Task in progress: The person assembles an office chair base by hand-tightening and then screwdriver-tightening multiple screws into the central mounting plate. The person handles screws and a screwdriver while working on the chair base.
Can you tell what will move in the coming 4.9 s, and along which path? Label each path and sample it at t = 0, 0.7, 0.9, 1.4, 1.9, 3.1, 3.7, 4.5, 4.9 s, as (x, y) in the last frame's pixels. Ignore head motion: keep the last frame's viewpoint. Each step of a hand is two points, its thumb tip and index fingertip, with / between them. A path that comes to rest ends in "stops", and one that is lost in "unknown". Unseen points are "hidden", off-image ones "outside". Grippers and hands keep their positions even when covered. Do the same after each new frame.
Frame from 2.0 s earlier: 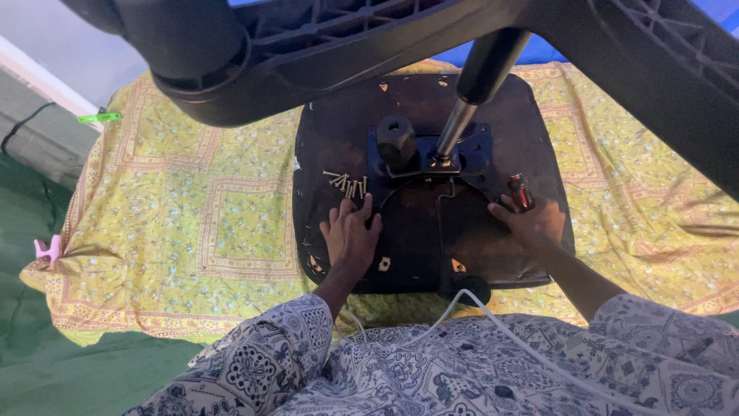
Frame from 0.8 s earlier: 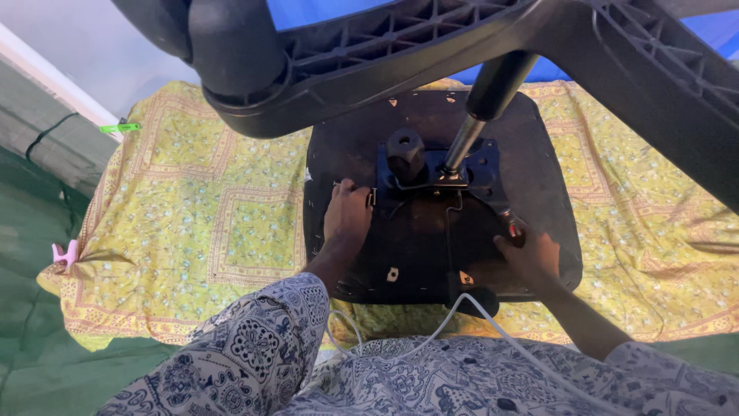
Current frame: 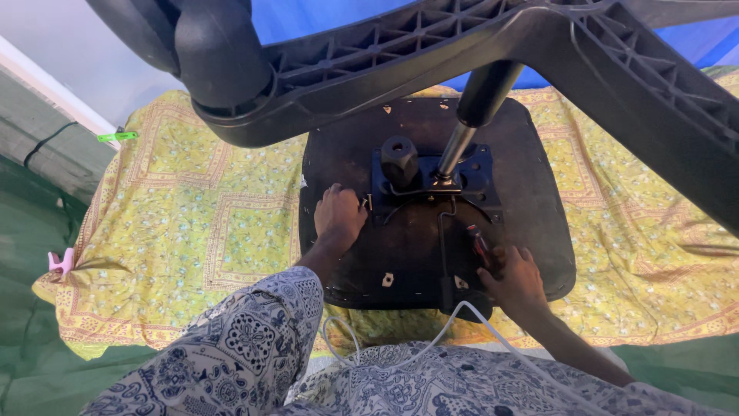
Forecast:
screwdriver with red and black handle: (487, 257) (499, 249) (490, 230) (441, 188) (446, 199) (445, 194) (421, 184) (399, 180) (401, 173)
silver screw: hidden (364, 205) (372, 216) (381, 206) (370, 206) (388, 215) stops
left hand: (365, 208)/(355, 204) (369, 211)/(364, 201) (380, 221)/(367, 210) (386, 211)/(381, 198) (371, 208)/(370, 196) (387, 219)/(385, 209) (386, 216)/(381, 207) (384, 218)/(381, 207) (387, 219)/(380, 201)
right hand: (481, 273)/(497, 256) (476, 227)/(485, 243) (463, 217)/(469, 220) (439, 180)/(444, 170) (445, 204)/(455, 195) (445, 200)/(454, 187) (418, 192)/(429, 172) (393, 190)/(400, 168) (395, 184)/(407, 162)

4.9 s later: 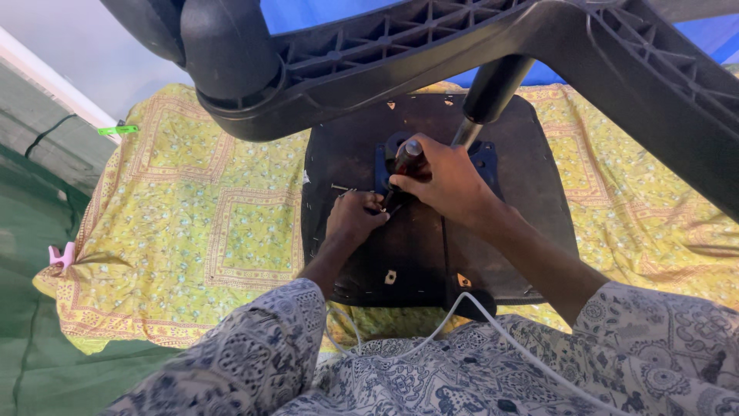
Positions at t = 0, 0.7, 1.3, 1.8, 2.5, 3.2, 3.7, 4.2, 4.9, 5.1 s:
left hand: (386, 217)/(379, 199) (395, 190)/(389, 173) (406, 188)/(401, 174) (401, 186)/(395, 167) (398, 185)/(392, 164) (406, 196)/(392, 169) (403, 197)/(397, 170) (394, 187)/(397, 161) (399, 192)/(398, 162) (397, 184)/(399, 161)
right hand: (395, 182)/(407, 159) (388, 177)/(392, 139) (395, 182)/(389, 145) (397, 180)/(393, 143) (402, 173)/(387, 142) (396, 173)/(398, 148) (400, 172)/(388, 145) (393, 169)/(383, 140) (391, 183)/(395, 147) (393, 176)/(383, 142)

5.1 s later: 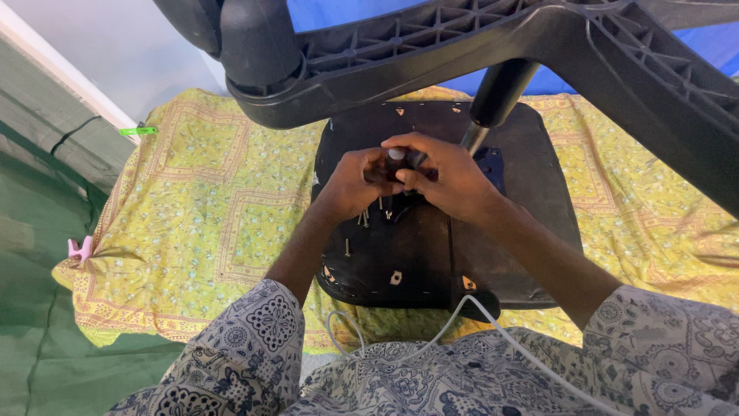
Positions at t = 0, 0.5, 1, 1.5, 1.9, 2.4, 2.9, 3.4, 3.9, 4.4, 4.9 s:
right hand: (396, 178)/(385, 145) (394, 185)/(384, 149) (397, 175)/(387, 136) (403, 175)/(391, 139) (395, 182)/(396, 146) (400, 179)/(390, 148) (395, 183)/(412, 152) (393, 179)/(398, 152) (398, 183)/(402, 152) (407, 186)/(402, 156) (401, 185)/(394, 152)

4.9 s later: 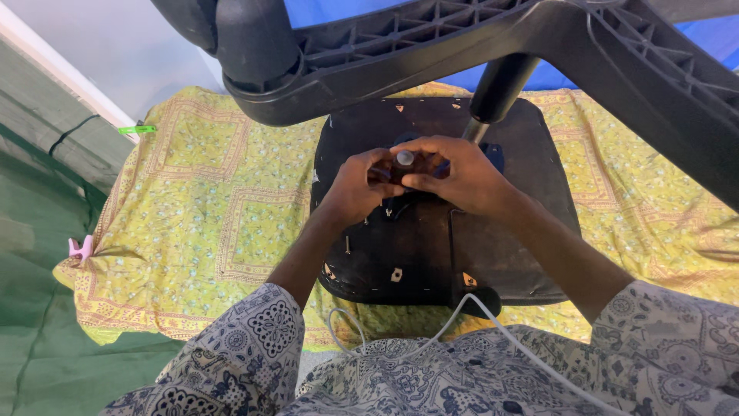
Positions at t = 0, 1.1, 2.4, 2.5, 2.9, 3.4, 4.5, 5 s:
left hand: (401, 192)/(398, 159) (403, 185)/(395, 126) (407, 186)/(389, 164) (404, 179)/(390, 157) (404, 185)/(391, 162) (406, 188)/(395, 163) (404, 181)/(392, 148) (408, 186)/(394, 151)

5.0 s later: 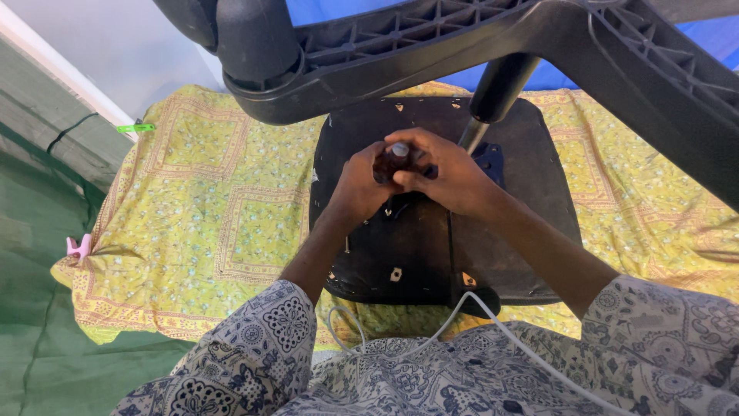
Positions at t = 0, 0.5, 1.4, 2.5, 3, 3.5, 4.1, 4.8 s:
left hand: (409, 185)/(395, 150) (404, 181)/(398, 145) (410, 188)/(391, 140) (411, 191)/(396, 170) (412, 190)/(395, 167) (414, 189)/(403, 165) stops
right hand: (395, 180)/(392, 144) (398, 182)/(403, 143) (396, 181)/(406, 152) (397, 183)/(408, 153) (398, 185)/(406, 150) (396, 186)/(400, 141) (400, 183)/(399, 141) (397, 179)/(401, 147)

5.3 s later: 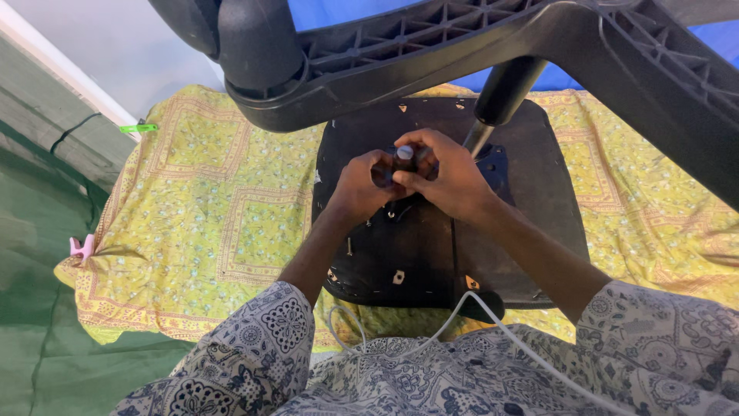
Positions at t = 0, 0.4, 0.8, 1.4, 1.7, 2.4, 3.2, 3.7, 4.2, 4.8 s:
left hand: (409, 191)/(394, 168) (406, 189)/(398, 164) (406, 188)/(394, 159) (405, 190)/(399, 161) (407, 190)/(399, 163) (405, 186)/(400, 167) (410, 191)/(398, 168) (409, 183)/(403, 156) (408, 186)/(401, 165) (411, 191)/(400, 167)

